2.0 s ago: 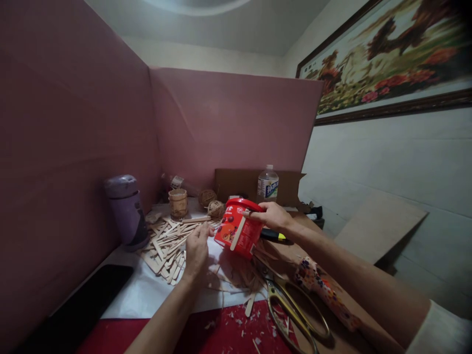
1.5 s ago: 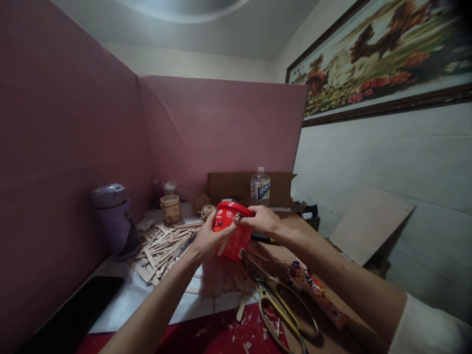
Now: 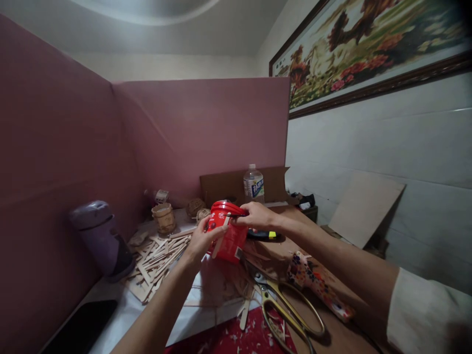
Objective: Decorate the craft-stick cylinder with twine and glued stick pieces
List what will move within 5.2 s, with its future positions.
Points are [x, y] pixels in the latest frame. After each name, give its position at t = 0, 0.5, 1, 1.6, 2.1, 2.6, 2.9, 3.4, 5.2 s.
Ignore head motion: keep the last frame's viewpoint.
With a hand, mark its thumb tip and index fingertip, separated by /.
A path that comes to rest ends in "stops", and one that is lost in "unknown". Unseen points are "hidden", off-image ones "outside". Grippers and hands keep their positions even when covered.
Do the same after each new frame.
wooden craft stick: [221, 238] [221, 235] [221, 234] [221, 235] [220, 236] [220, 236] [219, 236] [193, 234] hidden
left hand: [228, 223]/[216, 215] [228, 222]/[219, 215] [227, 221]/[218, 215] [228, 221]/[219, 215] [227, 221]/[218, 215] [227, 221]/[218, 215] [224, 222]/[216, 216] [197, 223]/[194, 221] unknown
right hand: [232, 220]/[236, 222] [235, 218]/[238, 222] [235, 217]/[238, 218] [236, 219]/[238, 216] [236, 219]/[238, 218] [236, 219]/[237, 217] [235, 220]/[239, 219] [236, 221]/[238, 221] [238, 229]/[239, 236]

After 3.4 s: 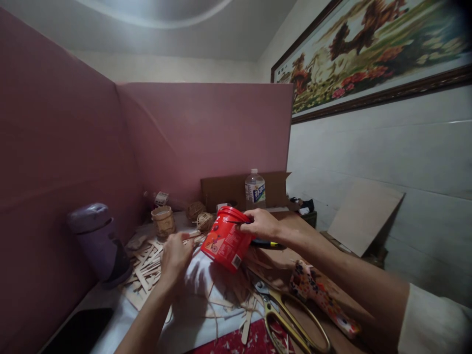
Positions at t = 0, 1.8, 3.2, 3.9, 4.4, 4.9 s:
red plastic cup: [228, 238] hidden [225, 247] [226, 245] stops
slim black craft knife: hidden [255, 243] hidden [249, 262] stops
right hand: [239, 228]/[240, 228] [241, 237]/[242, 244] unknown

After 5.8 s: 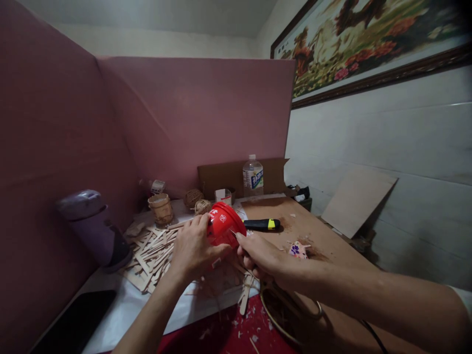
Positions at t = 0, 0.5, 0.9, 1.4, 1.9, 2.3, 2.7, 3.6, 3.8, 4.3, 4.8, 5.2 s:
slim black craft knife: [240, 242] [240, 240] [240, 240] [246, 246] [247, 245] [248, 246] [252, 244] [245, 244] [249, 245] [252, 245] [245, 243] [250, 242]
right hand: [240, 234]/[240, 253] [238, 233]/[242, 249] [237, 232]/[242, 247] [238, 236]/[243, 250] [240, 232]/[243, 250] [241, 233]/[244, 250] [243, 233]/[249, 249] [238, 234]/[245, 246] [237, 234]/[242, 244] [237, 235]/[242, 244] [237, 234]/[242, 244] [234, 233]/[242, 239]

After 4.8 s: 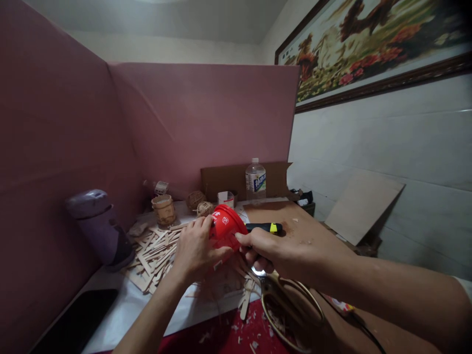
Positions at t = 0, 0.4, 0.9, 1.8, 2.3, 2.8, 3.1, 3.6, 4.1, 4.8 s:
slim black craft knife: [246, 246] [252, 246] [254, 250] [249, 256] [254, 253] [255, 253] [256, 254] [256, 253] [257, 254] [249, 247]

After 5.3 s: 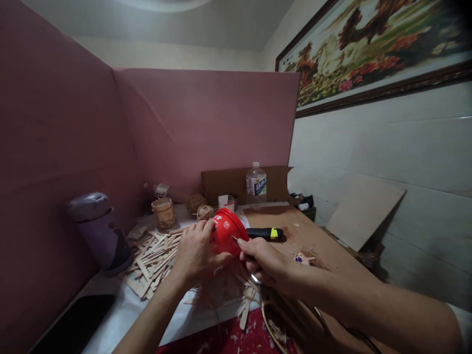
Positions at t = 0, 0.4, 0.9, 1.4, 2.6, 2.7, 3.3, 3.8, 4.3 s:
slim black craft knife: [246, 251] [252, 258] [252, 259] [255, 259] [253, 260] [253, 261] [253, 261] [254, 260] [270, 276]
right hand: [240, 239]/[243, 256] [241, 242]/[245, 257] [241, 245]/[247, 256] [242, 244]/[244, 262] [242, 246]/[248, 263] [243, 246]/[248, 263] [239, 246]/[245, 262] [242, 246]/[249, 262] [260, 253]/[263, 279]

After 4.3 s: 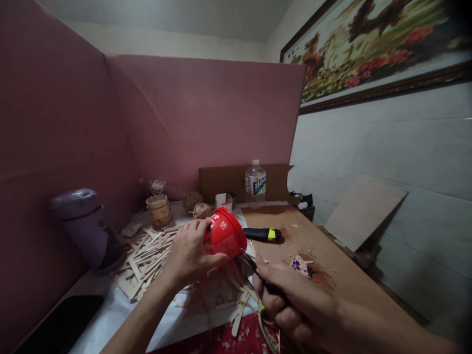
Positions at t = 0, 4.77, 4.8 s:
gold-handled scissors: [265, 317] [296, 331] [294, 331]
left hand: [221, 251]/[213, 221] [222, 267]/[220, 222] [222, 267]/[220, 222]
right hand: [257, 257]/[259, 285] [261, 273]/[266, 330] [263, 270]/[264, 330]

